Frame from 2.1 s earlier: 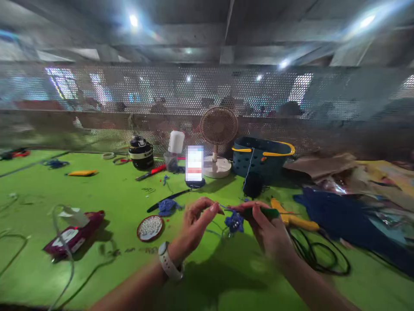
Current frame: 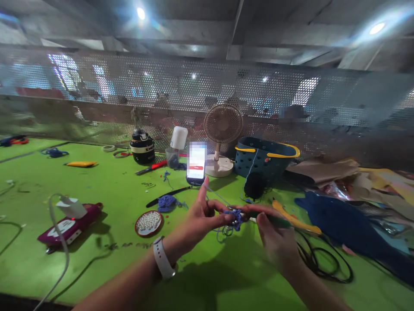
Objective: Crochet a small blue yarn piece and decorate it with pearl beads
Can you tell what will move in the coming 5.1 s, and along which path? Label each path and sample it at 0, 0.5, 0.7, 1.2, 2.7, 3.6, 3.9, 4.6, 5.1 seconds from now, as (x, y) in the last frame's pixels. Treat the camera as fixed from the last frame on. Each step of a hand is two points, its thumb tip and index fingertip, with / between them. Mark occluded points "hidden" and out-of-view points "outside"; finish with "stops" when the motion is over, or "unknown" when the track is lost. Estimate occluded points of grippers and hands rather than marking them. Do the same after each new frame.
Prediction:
blue crochet piece with pearl beads: (235, 219) (234, 223) (234, 224) (232, 230) (228, 229) (234, 228) (233, 229) (229, 225) (236, 223)
green-handled crochet hook: (269, 220) (269, 222) (271, 223) (272, 218) (272, 217) (258, 237) (263, 235) (268, 211) (264, 216)
left hand: (234, 217)/(207, 180) (231, 222)/(211, 178) (229, 222)/(211, 178) (229, 229)/(217, 180) (224, 226)/(226, 191) (238, 219)/(214, 185) (235, 222)/(221, 191) (230, 217)/(228, 189) (238, 221)/(223, 185)
right hand: (255, 215)/(247, 208) (255, 216)/(244, 213) (258, 218)/(247, 213) (266, 214)/(251, 221) (261, 214)/(251, 213) (239, 223)/(230, 216) (244, 233)/(238, 220) (259, 209)/(259, 206) (249, 212)/(247, 209)

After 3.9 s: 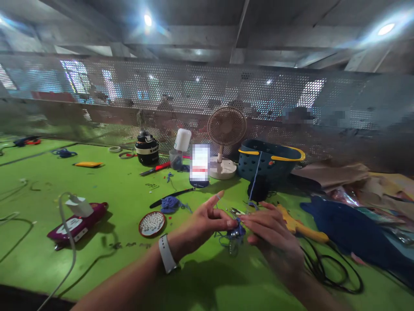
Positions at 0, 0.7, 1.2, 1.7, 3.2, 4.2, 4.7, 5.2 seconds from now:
blue crochet piece with pearl beads: (236, 232) (232, 228) (239, 226) (242, 232) (235, 222) (236, 226) stops
green-handled crochet hook: (267, 239) (272, 215) (268, 220) (271, 229) (278, 223) stops
left hand: (238, 225)/(224, 193) (233, 220)/(231, 191) (242, 224)/(226, 187) (244, 231)/(230, 192) (236, 218)/(225, 185) (238, 221)/(216, 180) (236, 220)/(218, 179) (238, 223)/(221, 181)
right hand: (247, 236)/(241, 223) (263, 213)/(263, 209) (252, 215)/(250, 212) (246, 221)/(243, 219) (257, 220)/(254, 216) (257, 221)/(252, 218) (261, 216)/(255, 217) (259, 218)/(252, 218)

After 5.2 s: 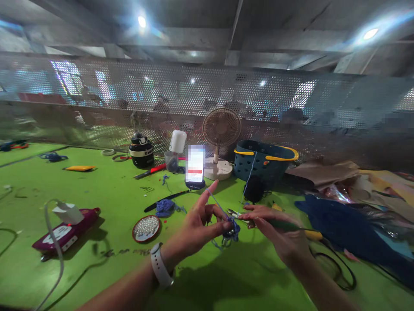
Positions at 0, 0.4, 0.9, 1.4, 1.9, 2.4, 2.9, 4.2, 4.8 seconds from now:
blue crochet piece with pearl beads: (232, 229) (231, 230) (231, 230) (234, 229) (230, 232) (227, 237) (226, 239) (227, 231) (229, 223)
green-handled crochet hook: (274, 224) (273, 225) (265, 243) (270, 237) (268, 225) (268, 227) (270, 226) (265, 245) hidden
left hand: (233, 225)/(216, 183) (233, 225)/(216, 183) (235, 229)/(218, 186) (232, 227)/(213, 186) (226, 231)/(217, 186) (224, 233)/(222, 188) (224, 236)/(227, 192) (223, 226)/(214, 186) (226, 220)/(210, 182)
right hand: (253, 219)/(247, 219) (254, 220)/(249, 221) (241, 238)/(232, 224) (248, 238)/(239, 223) (256, 221)/(245, 221) (259, 222)/(247, 227) (261, 221)/(250, 230) (243, 244)/(237, 231) (243, 239)/(236, 230)

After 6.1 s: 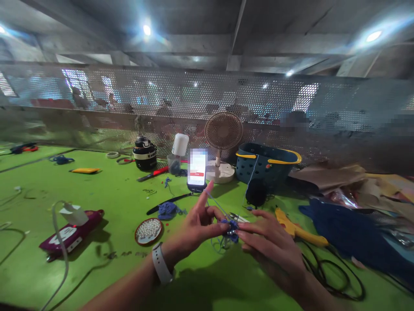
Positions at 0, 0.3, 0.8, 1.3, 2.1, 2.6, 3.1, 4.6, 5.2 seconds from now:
green-handled crochet hook: hidden hidden (271, 249) (273, 229) (271, 232) (272, 230) (271, 234) (273, 232) (268, 238)
left hand: (229, 226)/(210, 184) (235, 228)/(212, 184) (224, 229)/(218, 188) (226, 229)/(220, 187) (235, 225)/(222, 190) (233, 223)/(219, 188) (235, 226)/(221, 190) (230, 218)/(212, 185) (236, 229)/(200, 187)
right hand: (244, 242)/(236, 237) (241, 236)/(235, 230) (249, 250)/(241, 239) (259, 224)/(252, 224) (252, 225)/(244, 220) (253, 224)/(244, 218) (251, 227)/(243, 222) (253, 224)/(245, 219) (248, 232)/(238, 223)

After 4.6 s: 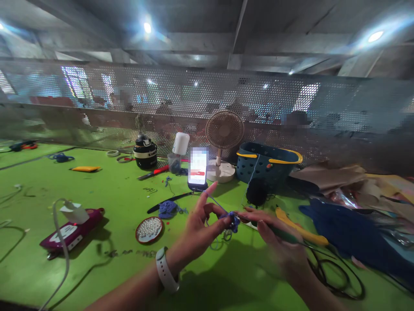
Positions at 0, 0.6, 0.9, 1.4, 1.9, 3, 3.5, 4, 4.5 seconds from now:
blue crochet piece with pearl beads: (232, 222) (236, 226) (236, 226) (238, 226) (238, 227) (237, 228) (236, 229) (235, 234) (237, 235)
green-handled crochet hook: (275, 232) (270, 238) (271, 239) (273, 237) (272, 235) (272, 235) (268, 237) (269, 232) (267, 246)
left hand: (232, 217)/(213, 184) (238, 228)/(201, 186) (238, 228)/(199, 189) (235, 224)/(207, 186) (235, 222)/(209, 185) (238, 226)/(211, 186) (236, 226)/(209, 185) (237, 229)/(205, 191) (235, 228)/(215, 192)
right hand: (255, 223)/(247, 218) (250, 232)/(240, 222) (253, 233)/(243, 223) (254, 230)/(244, 220) (255, 228)/(244, 221) (256, 230)/(244, 220) (243, 232)/(240, 222) (245, 228)/(241, 220) (249, 238)/(242, 232)

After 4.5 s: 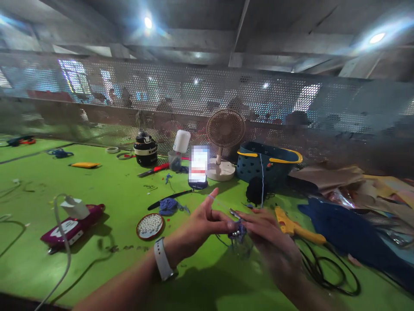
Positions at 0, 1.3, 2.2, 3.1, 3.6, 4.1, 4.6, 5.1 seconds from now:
blue crochet piece with pearl beads: (239, 232) (231, 237) (228, 235) (228, 234) (233, 234) (236, 227) (237, 227) (235, 233)
green-handled crochet hook: (268, 242) (274, 225) hidden (273, 228) (266, 221) (267, 226) (267, 230) (267, 233)
left hand: (236, 225)/(216, 190) (233, 234)/(227, 192) (227, 230)/(217, 192) (228, 228)/(228, 193) (232, 231)/(232, 195) (239, 223)/(231, 194) (238, 221)/(218, 187) (241, 224)/(215, 188)
right hand: (250, 234)/(244, 229) (261, 227)/(251, 230) (247, 244)/(231, 232) (257, 224)/(250, 222) (258, 221)/(252, 217) (247, 223)/(242, 215) (249, 224)/(243, 217) (242, 232)/(234, 223)

